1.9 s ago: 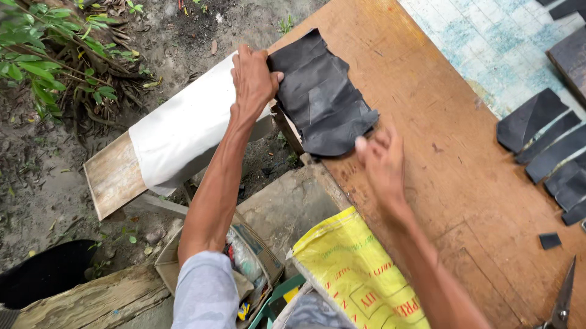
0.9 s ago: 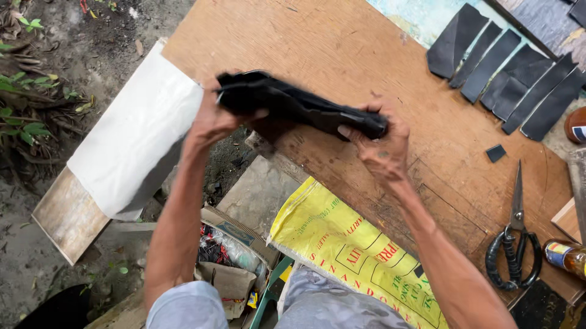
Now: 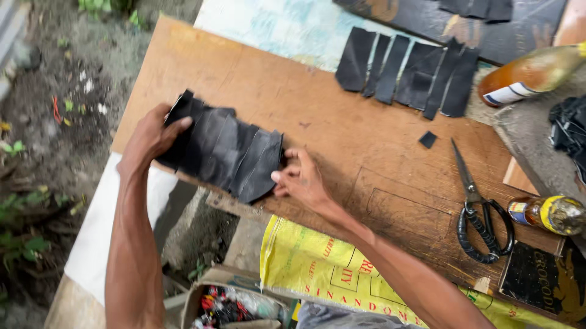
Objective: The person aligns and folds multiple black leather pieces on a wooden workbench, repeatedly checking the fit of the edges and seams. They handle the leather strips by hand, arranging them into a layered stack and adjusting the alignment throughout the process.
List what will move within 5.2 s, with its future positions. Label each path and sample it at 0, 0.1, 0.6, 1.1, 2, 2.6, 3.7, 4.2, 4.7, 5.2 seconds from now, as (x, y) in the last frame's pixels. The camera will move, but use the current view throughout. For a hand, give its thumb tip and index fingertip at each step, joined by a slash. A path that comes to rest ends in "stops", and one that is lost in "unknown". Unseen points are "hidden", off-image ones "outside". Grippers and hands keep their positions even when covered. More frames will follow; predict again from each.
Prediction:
stack of patched black leather sheets: (223, 149) (208, 164) stops
wide black leather piece: (355, 59) (355, 59) (347, 70) (287, 75) (338, 182) (343, 177) (330, 167) (330, 168) (330, 169) (329, 175)
narrow tapered black leather strip: (376, 66) (376, 66) (368, 70) (346, 121) (381, 166) (379, 170) (362, 160) (365, 157) (366, 159) (363, 164)
left hand: (186, 120)/(166, 109) (183, 106)/(158, 86) (341, 62)/(323, 53) (273, 82)/(273, 71) (336, 218)/(331, 185) (346, 228)/(337, 180) (338, 215)/(329, 169) (338, 216)/(325, 168) (341, 215)/(327, 171) (338, 210)/(326, 176)
right hand: (276, 176)/(285, 155) (308, 182)/(310, 166) (361, 108)/(362, 95) (355, 144)/(347, 132) (369, 211)/(367, 196) (364, 214)/(363, 197) (356, 206)/(354, 186) (354, 206)/(353, 187) (354, 207)/(356, 190) (352, 210)/(354, 192)

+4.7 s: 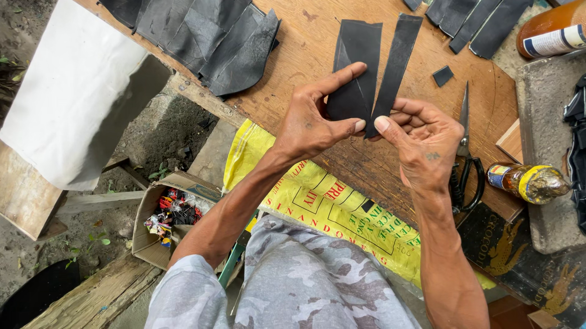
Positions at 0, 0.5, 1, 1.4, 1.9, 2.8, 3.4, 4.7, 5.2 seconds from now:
wide black leather piece: (354, 75) (349, 82) (347, 88) (350, 87) (364, 94) (362, 104) (354, 122) stops
narrow tapered black leather strip: (395, 75) (387, 81) (386, 83) (386, 85) (390, 105) (389, 113) (382, 127) stops
left hand: (362, 127)/(362, 68) (360, 120)/(356, 75) (361, 121)/(355, 77) (364, 121)/(358, 78) (365, 134)/(376, 85) (367, 125)/(369, 93) (368, 122)/(379, 88) (364, 132)/(373, 97) (367, 130)/(379, 93)
right hand: (381, 120)/(389, 101) (376, 124)/(384, 104) (376, 126)/(384, 106) (378, 127)/(385, 108) (387, 121)/(401, 94) (382, 129)/(395, 102) (380, 140)/(389, 108) stops

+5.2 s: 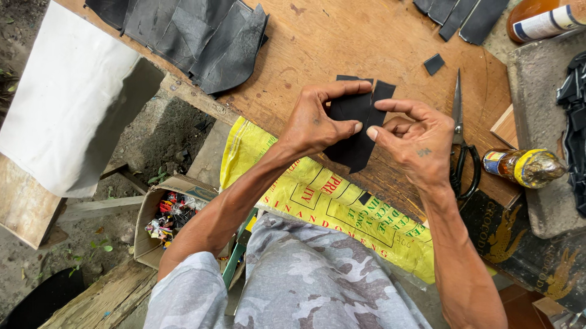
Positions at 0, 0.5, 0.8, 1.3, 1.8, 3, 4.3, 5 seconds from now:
wide black leather piece: (346, 121) (348, 126) (347, 126) (347, 133) (349, 133) (352, 131) (359, 127) (323, 73)
narrow tapered black leather strip: (373, 124) (371, 131) (370, 131) (370, 137) (371, 136) (371, 136) (383, 132) (352, 69)
left hand: (359, 125)/(369, 88) (362, 123)/(367, 92) (361, 123)/(368, 93) (365, 115)/(365, 92) (367, 114)/(369, 93) (369, 106)/(368, 94) (376, 109)/(369, 79) (352, 86)/(349, 85)
right hand: (371, 132)/(381, 103) (376, 128)/(386, 100) (375, 127)/(384, 101) (379, 121)/(388, 101) (381, 120)/(389, 101) (384, 114)/(392, 102) (398, 99)/(387, 99) (399, 69)/(401, 70)

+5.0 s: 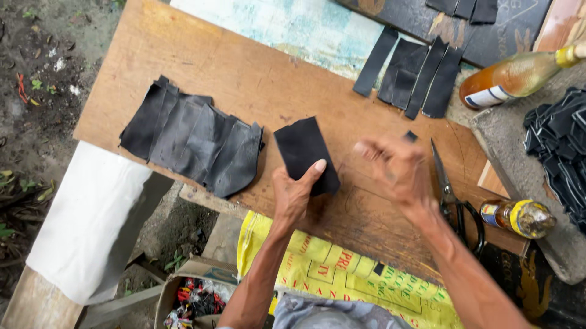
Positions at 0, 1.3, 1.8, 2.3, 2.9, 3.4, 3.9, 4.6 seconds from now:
wide black leather piece: (301, 158) (292, 172) (309, 173) stops
narrow tapered black leather strip: (323, 153) (312, 168) (331, 171) stops
long black leather strip: (375, 61) (369, 154) (349, 167) (347, 172) stops
left hand: (325, 166)/(324, 164) (319, 193)/(316, 174) (330, 205)/(329, 181) (332, 208)/(331, 182) stops
right hand: (360, 149)/(362, 148) (359, 175)/(365, 164) (349, 200)/(351, 182) (349, 204)/(349, 188) stops

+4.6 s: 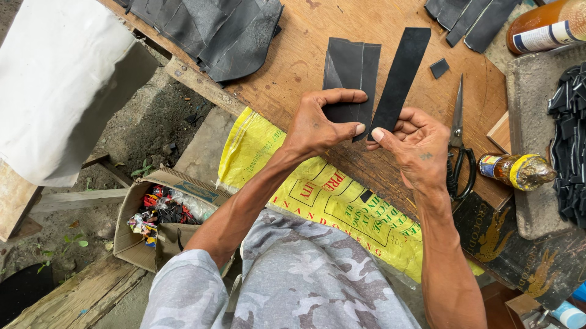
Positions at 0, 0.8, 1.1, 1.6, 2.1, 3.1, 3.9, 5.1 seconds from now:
wide black leather piece: (342, 84) (341, 85) (348, 86) (345, 89) (347, 89) (351, 87) (353, 101) (355, 105)
narrow tapered black leather strip: (368, 88) (366, 90) (374, 93) (371, 94) (373, 95) (376, 94) (379, 107) (380, 111)
long black leather strip: (400, 83) (401, 83) (400, 90) (404, 93) (401, 95) (401, 96) (404, 103) (404, 112)
left hand: (360, 128)/(363, 98) (360, 127)/(363, 95) (363, 133)/(370, 97) (366, 124)/(366, 92) (366, 125)/(367, 95) (367, 125)/(369, 96) (374, 125)/(381, 84) (375, 128)/(381, 92)
right hand: (375, 131)/(381, 114) (372, 129)/(384, 111) (381, 134)/(417, 97) (381, 133)/(395, 105) (380, 137)/(393, 108) (376, 139)/(389, 114) (383, 138)/(397, 116) (390, 136)/(401, 113)

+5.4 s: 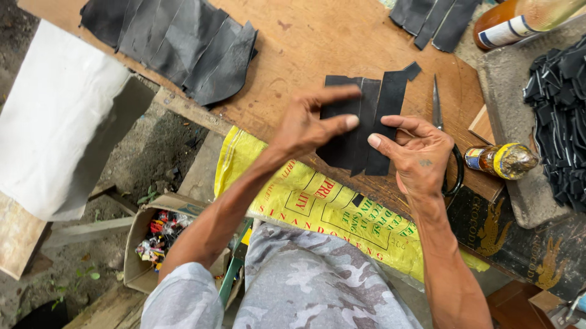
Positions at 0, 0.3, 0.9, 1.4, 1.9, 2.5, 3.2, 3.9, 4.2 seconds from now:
wide black leather piece: (341, 122) (336, 132) (328, 143) (329, 144) (329, 146) (328, 148) (334, 151) (331, 152) (328, 153)
narrow tapered black leather strip: (365, 125) (361, 133) (353, 142) (353, 143) (353, 143) (352, 145) (357, 148) (355, 149) (353, 151)
long black leather strip: (386, 123) (384, 128) (373, 138) (376, 133) (374, 136) (373, 138) (378, 141) (375, 145) (372, 148)
left hand: (361, 119)/(362, 79) (354, 130)/(379, 91) (347, 136)/(358, 115) (350, 134)/(370, 111) (350, 137)/(366, 112) (350, 139)/(367, 114) (355, 137)/(371, 111) (357, 139)/(370, 113) (357, 139)/(369, 118)
right hand: (372, 138)/(384, 118) (368, 144)/(380, 125) (364, 151)/(371, 121) (371, 141)/(378, 119) (368, 142)/(375, 120) (365, 142)/(372, 121) (374, 141)/(381, 120) (371, 143)/(377, 122) (367, 148)/(375, 122)

